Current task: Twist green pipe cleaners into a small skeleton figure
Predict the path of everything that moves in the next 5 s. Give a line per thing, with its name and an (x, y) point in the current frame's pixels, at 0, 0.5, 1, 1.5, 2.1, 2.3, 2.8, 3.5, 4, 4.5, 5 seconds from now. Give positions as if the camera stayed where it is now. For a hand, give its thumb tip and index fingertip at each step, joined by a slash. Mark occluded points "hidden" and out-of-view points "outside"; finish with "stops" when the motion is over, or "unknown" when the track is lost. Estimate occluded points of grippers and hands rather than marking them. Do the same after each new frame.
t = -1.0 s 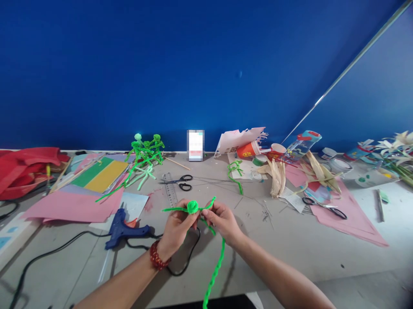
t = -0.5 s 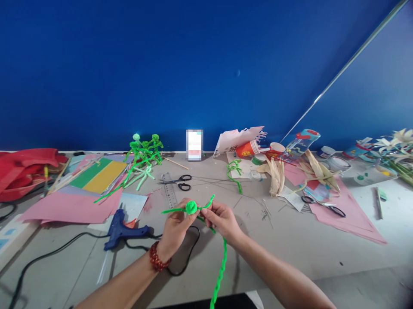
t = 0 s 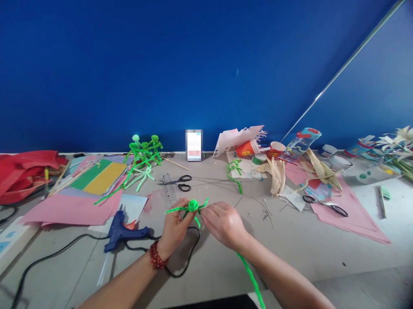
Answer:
green pipe cleaner skeleton figure: (194, 209) (196, 216) (194, 216) (190, 208) (184, 201) (182, 200) (185, 203) (191, 207) stops
left hand: (196, 207)/(196, 211) (204, 219)/(202, 219) (199, 215)/(200, 219) (196, 209)/(195, 208) (190, 201)/(187, 202) (187, 200)/(185, 200) (190, 203)/(188, 206) (197, 209)/(196, 214) (197, 210)/(197, 211) (195, 209)/(197, 210) (193, 208)/(194, 208)
right hand: (203, 216)/(202, 218) (206, 215)/(211, 217) (207, 218)/(211, 225) (202, 219)/(203, 230) (216, 211)/(209, 197) (216, 201)/(214, 192) (198, 216)/(194, 210) (205, 205)/(205, 207) (202, 214)/(206, 219) (199, 216)/(200, 225) (203, 216)/(202, 217)

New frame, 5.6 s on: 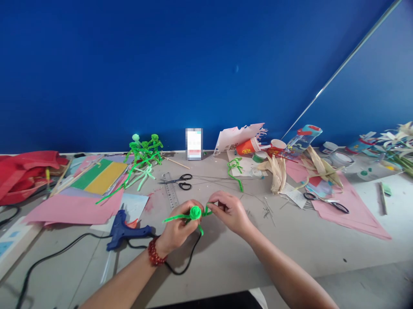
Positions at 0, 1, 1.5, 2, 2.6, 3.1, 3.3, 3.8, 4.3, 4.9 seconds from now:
green pipe cleaner skeleton figure: (196, 214) (192, 213) (184, 208) (188, 209) (187, 216) (184, 211) (186, 211) (190, 213) (191, 222) (187, 215)
left hand: (199, 215)/(199, 219) (204, 218)/(202, 218) (195, 207)/(194, 209) (195, 207)/(196, 207) (198, 217)/(196, 218) (193, 208)/(194, 208) (194, 210)/(196, 210) (196, 211)/(197, 212) (201, 220)/(200, 222) (198, 213)/(196, 216)
right hand: (209, 205)/(209, 208) (210, 207)/(211, 211) (202, 213)/(203, 216) (209, 213)/(203, 215) (205, 208)/(208, 212) (200, 217)/(205, 227) (199, 220)/(206, 229) (204, 217)/(203, 220) (206, 208)/(213, 212) (204, 213)/(208, 216)

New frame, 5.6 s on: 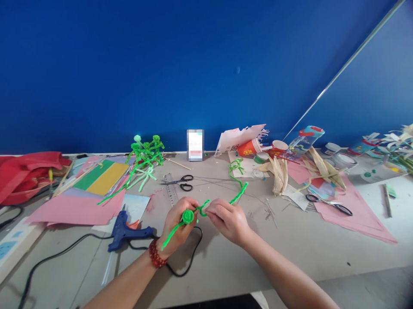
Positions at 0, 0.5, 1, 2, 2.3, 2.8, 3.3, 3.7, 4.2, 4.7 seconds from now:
green pipe cleaner skeleton figure: (189, 216) (182, 209) (186, 214) (188, 221) (187, 221) (182, 216) (186, 216) (190, 225) (185, 221) (187, 224)
left hand: (196, 213)/(197, 216) (193, 205)/(190, 209) (195, 210)/(196, 213) (201, 217)/(198, 221) (198, 216)/(196, 219) (193, 209)/(190, 214) (196, 210)/(196, 214) (201, 220)/(199, 225) (196, 215)/(193, 218) (196, 217)/(194, 218)
right hand: (210, 213)/(206, 215) (211, 213)/(204, 215) (209, 217)/(204, 217) (205, 215)/(210, 218) (203, 214)/(210, 219) (202, 222)/(204, 222) (208, 214)/(206, 215) (208, 208)/(213, 212) (205, 215)/(208, 220) (203, 215)/(209, 224)

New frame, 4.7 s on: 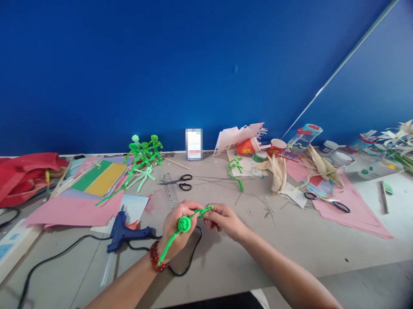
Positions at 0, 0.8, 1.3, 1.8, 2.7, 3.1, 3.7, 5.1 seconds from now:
green pipe cleaner skeleton figure: (186, 223) (180, 215) (182, 212) (175, 211) (184, 219) (179, 213) (174, 212) (181, 211)
left hand: (195, 216)/(193, 218) (197, 211)/(198, 213) (197, 208)/(197, 214) (193, 208)/(192, 208) (201, 214)/(203, 216) (198, 212)/(199, 213) (191, 204)/(192, 205) (200, 211)/(199, 211)
right hand: (202, 214)/(208, 223) (200, 216)/(209, 232) (209, 211)/(205, 212) (202, 209)/(205, 221) (209, 207)/(209, 213) (205, 205)/(211, 216) (202, 214)/(203, 222) (207, 204)/(211, 209)

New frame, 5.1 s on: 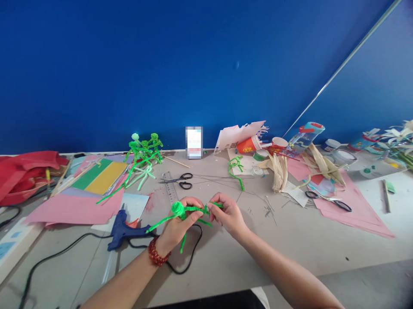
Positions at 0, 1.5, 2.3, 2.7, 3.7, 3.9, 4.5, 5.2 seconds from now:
green pipe cleaner skeleton figure: (181, 210) (176, 223) (175, 222) (175, 223) (180, 224) (178, 229) (174, 210) (177, 220)
left hand: (200, 210)/(199, 209) (193, 209)/(193, 209) (196, 212)/(193, 215) (194, 209)/(193, 211) (197, 211)/(197, 213) (196, 213)/(195, 215) (195, 205)/(192, 206) (195, 210)/(195, 211)
right hand: (207, 203)/(212, 208) (207, 214)/(203, 217) (204, 205)/(207, 216) (202, 209)/(208, 223) (208, 204)/(211, 206) (208, 203)/(212, 207) (208, 209)/(202, 202) (203, 209)/(208, 212)

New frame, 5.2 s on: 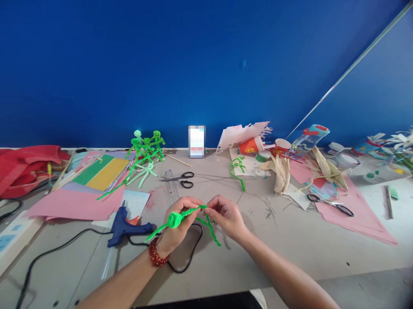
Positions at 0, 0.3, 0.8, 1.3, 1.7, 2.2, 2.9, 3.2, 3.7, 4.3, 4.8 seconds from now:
green pipe cleaner skeleton figure: (178, 219) (177, 216) (181, 202) (183, 203) (183, 203) (180, 201) (182, 204) (180, 201) (178, 206) (175, 205) (169, 206)
left hand: (196, 210)/(196, 211) (196, 206)/(196, 209) (195, 202)/(200, 201) (197, 203)/(202, 200) (198, 205)/(201, 201) (195, 200)/(198, 200) (196, 203)/(198, 203) (199, 204)/(199, 202) (200, 208)/(201, 204) (199, 207)/(198, 207) (194, 202)/(193, 202)
right hand: (204, 209)/(209, 212) (205, 209)/(209, 210) (209, 203)/(211, 206) (208, 206)/(210, 203) (209, 204)/(210, 207) (208, 207)/(207, 207) (210, 205)/(212, 209) (207, 206)/(209, 208) (208, 208)/(208, 210) (203, 191)/(202, 191) (188, 182)/(187, 179)

